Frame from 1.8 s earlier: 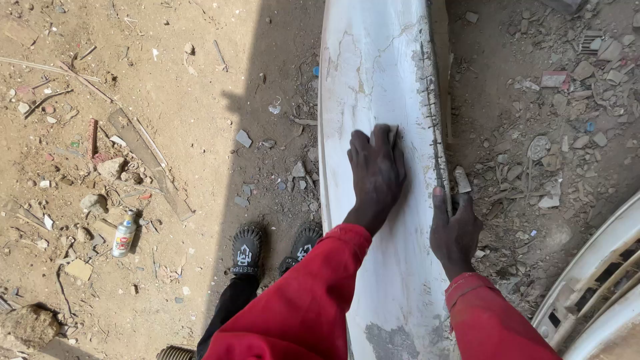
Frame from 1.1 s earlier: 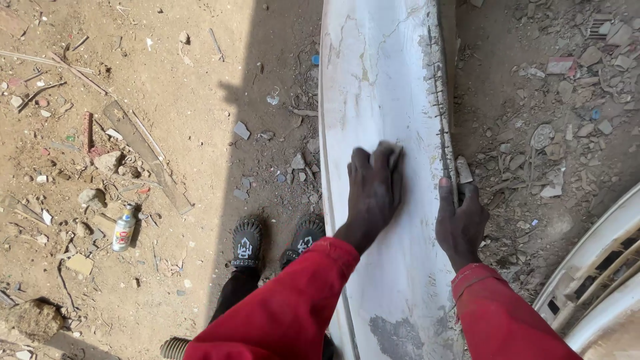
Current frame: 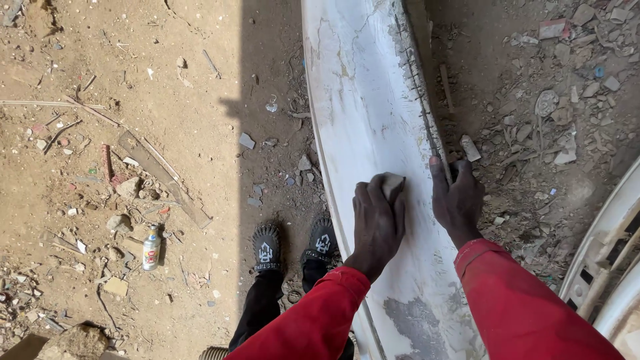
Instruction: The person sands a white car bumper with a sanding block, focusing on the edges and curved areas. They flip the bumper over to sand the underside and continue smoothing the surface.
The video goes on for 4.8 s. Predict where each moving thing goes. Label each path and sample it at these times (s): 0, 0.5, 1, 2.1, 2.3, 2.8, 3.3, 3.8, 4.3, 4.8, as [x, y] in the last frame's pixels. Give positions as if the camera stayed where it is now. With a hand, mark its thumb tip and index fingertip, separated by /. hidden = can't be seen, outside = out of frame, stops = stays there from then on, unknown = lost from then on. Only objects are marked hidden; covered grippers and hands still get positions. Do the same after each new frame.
white car bumper with grey patches: [378, 135] [380, 137] [382, 141] [440, 179] [437, 185] [433, 186] [415, 143] [436, 167] [450, 218] [425, 252]
reddish-brown sanding block: [391, 188] [295, 139] [292, 174] [260, 304] [264, 307] [260, 315] [279, 306] [357, 288] [403, 307] [375, 306]
left hand: [403, 195]/[385, 178] [309, 138]/[280, 131] [305, 179]/[290, 172] [261, 291]/[262, 293] [265, 295]/[267, 291] [261, 303]/[264, 302] [291, 306]/[284, 282] [367, 287]/[358, 280] [404, 300]/[408, 288] [376, 300]/[376, 296]
right hand: [432, 158]/[447, 170] [437, 158]/[449, 170] [441, 161]/[452, 174] [511, 139]/[516, 170] [509, 142]/[515, 173] [504, 142]/[510, 176] [492, 147]/[491, 170] [507, 138]/[513, 170] [512, 142]/[525, 175] outside/[525, 353]

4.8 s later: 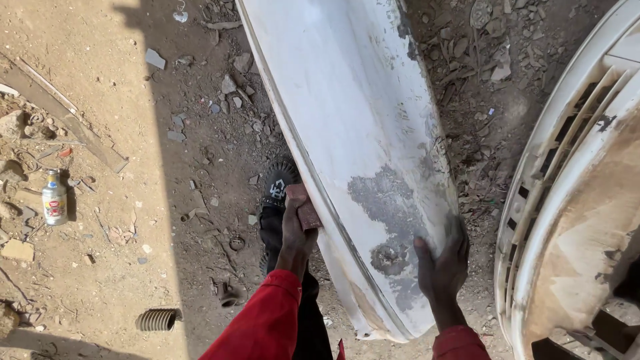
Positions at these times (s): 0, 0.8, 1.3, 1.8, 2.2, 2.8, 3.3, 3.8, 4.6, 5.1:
white car bumper with grey patches: [350, 130] [350, 216] [358, 197] [334, 155] [348, 174] [368, 228] [378, 288] [355, 281] [352, 291] [363, 242]
reddish-brown sanding block: [304, 207] [270, 226] [294, 228] [297, 293] [316, 307] [340, 334] [352, 349] outside [386, 324] hidden
left hand: [305, 199]/[305, 197] [273, 218]/[276, 230] [296, 216]/[295, 224] [300, 282]/[297, 287] [318, 299]/[314, 288] [348, 331]/[337, 321] [360, 349]/[328, 317] [309, 327]/[293, 292] outside [382, 345]/[337, 337]
right hand: [420, 241]/[455, 217] [418, 236]/[421, 228] [423, 218]/[428, 213] [414, 226]/[416, 214] [423, 222]/[424, 217] [371, 329]/[373, 313] [359, 343]/[342, 338] outside/[354, 354] [384, 330]/[383, 319] [342, 328]/[337, 320]

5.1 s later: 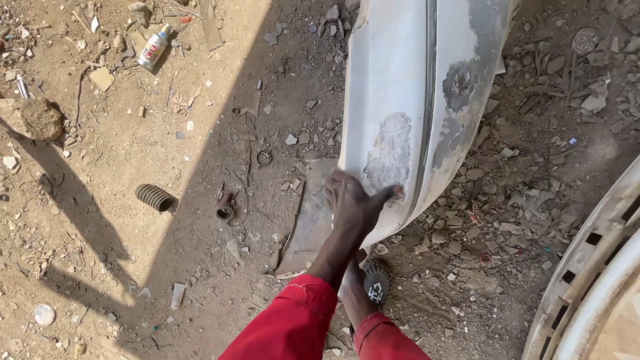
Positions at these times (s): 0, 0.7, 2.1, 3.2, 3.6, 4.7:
white car bumper with grey patches: [425, 90] [489, 139] [384, 199] [352, 206] [350, 198] [251, 222]
reddish-brown sanding block: hidden hidden [496, 226] [477, 232] [475, 221] [287, 238]
left hand: [405, 187]/[351, 179] [456, 231]/[434, 226] [396, 269]/[401, 260] [329, 296]/[317, 302] [318, 242]/[312, 263] [291, 239]/[291, 224]
right hand: [342, 237]/[337, 240] [410, 251]/[406, 257] [491, 221]/[494, 236] [466, 226]/[480, 235] [462, 214]/[479, 227] [298, 272]/[296, 244]

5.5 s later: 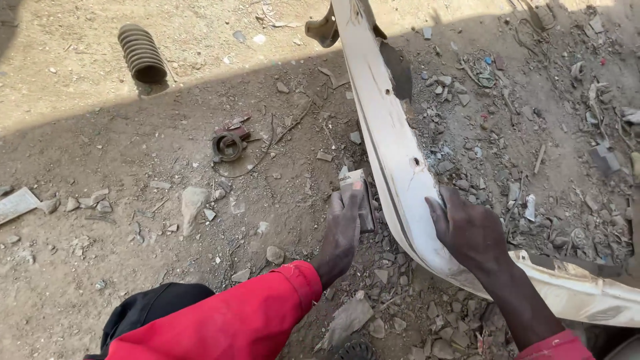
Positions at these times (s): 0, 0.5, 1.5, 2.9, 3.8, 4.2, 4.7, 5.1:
white car bumper with grey patches: [415, 205] [422, 197] [413, 205] [404, 187] [399, 189] [409, 185] [400, 188] [405, 191]
reddish-brown sanding block: [356, 198] [390, 173] [357, 186] [380, 159] [366, 120] [372, 107] [358, 96] [373, 114]
left hand: [361, 186]/[357, 192] [414, 172]/[391, 173] [355, 176]/[356, 173] [382, 151]/[373, 162] [367, 112]/[362, 128] [376, 99]/[367, 112] [365, 92]/[351, 105] [383, 112]/[369, 124]
right hand: [429, 203]/[443, 194] [423, 180]/[426, 168] [431, 209]/[449, 217] [427, 220]/[433, 208] [424, 223]/[437, 225] [435, 214]/[446, 213] [427, 226]/[437, 221] [428, 226]/[438, 219]

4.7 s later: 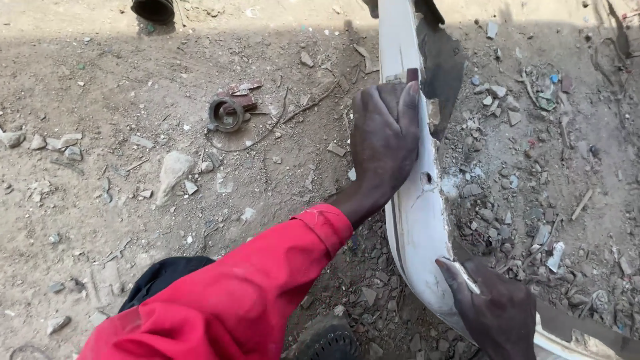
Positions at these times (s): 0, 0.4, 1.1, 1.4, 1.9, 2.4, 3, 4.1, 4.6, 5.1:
white car bumper with grey patches: [422, 215] [428, 220] [431, 214] [438, 227] [436, 231] [431, 223] [423, 215] [448, 209] stops
reddish-brown sanding block: [402, 92] [415, 121] [416, 118] [428, 152] [430, 150] [425, 130] [403, 92] [412, 187] [406, 197] [404, 186]
left hand: [413, 88]/[390, 101] [431, 121]/[407, 132] [431, 111]/[407, 123] [442, 149]/[411, 153] [446, 147]/[417, 157] [438, 123]/[417, 134] [419, 90]/[393, 94] [425, 190]/[400, 190] [416, 197]/[398, 201] [412, 186]/[394, 190]
right hand: [443, 271]/[457, 268] [446, 271]/[460, 266] [450, 275]/[461, 265] [455, 268]/[473, 272] [450, 271]/[470, 279] [452, 274]/[471, 282] [451, 270]/[468, 266] [469, 259]/[489, 276] [467, 267]/[488, 278] [465, 268]/[487, 276]

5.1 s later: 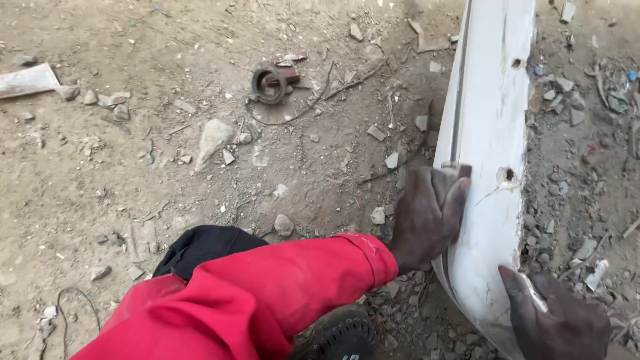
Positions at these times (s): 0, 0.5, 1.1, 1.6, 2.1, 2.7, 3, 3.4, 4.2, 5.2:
white car bumper with grey patches: [488, 210] [489, 215] [483, 221] [486, 220] [501, 199] [513, 200] [499, 210] [526, 211] [557, 261] outside
reddish-brown sanding block: [452, 182] [459, 199] [449, 199] [467, 170] [478, 149] [479, 198] [490, 128] [504, 196] [487, 259] outside
left hand: [463, 183]/[439, 185] [473, 206]/[445, 202] [460, 200]/[438, 205] [480, 170]/[455, 170] [494, 146]/[462, 147] [498, 201]/[463, 198] [512, 129]/[470, 130] [527, 201]/[484, 196] [510, 260]/[481, 241] outside
right hand: [504, 276]/[527, 287] [508, 283]/[518, 305] [498, 280]/[519, 285] [505, 265]/[525, 276] [531, 240]/[553, 270] [533, 235]/[550, 229] [525, 237]/[543, 227] [557, 220]/[552, 247] [561, 251]/[574, 248] outside

